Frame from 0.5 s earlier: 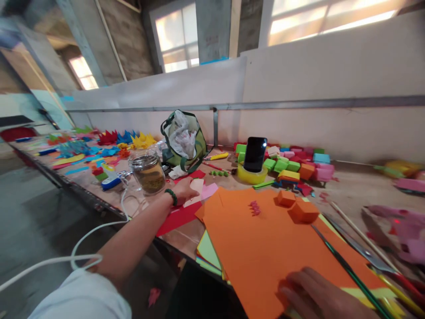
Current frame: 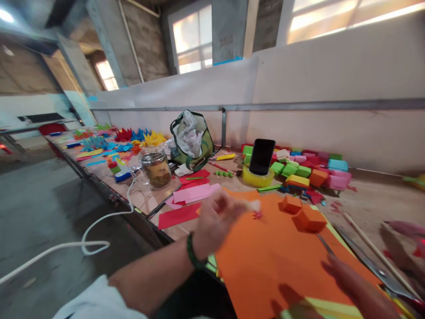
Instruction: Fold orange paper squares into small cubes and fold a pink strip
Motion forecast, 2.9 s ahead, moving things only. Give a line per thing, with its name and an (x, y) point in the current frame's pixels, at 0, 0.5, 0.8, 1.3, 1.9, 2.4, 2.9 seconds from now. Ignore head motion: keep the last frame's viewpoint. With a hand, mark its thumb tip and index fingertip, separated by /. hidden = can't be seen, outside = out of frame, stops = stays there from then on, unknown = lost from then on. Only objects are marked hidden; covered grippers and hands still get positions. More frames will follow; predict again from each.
pale pink paper strip: (251, 206) (280, 272) (253, 259) (252, 255) (256, 256) (257, 254) (259, 252)
left hand: (244, 207)/(231, 209) (251, 253)/(246, 242) (230, 242)/(227, 213) (240, 264)/(244, 236) outside/(259, 308) (244, 255)/(249, 256) (238, 240)/(238, 249)

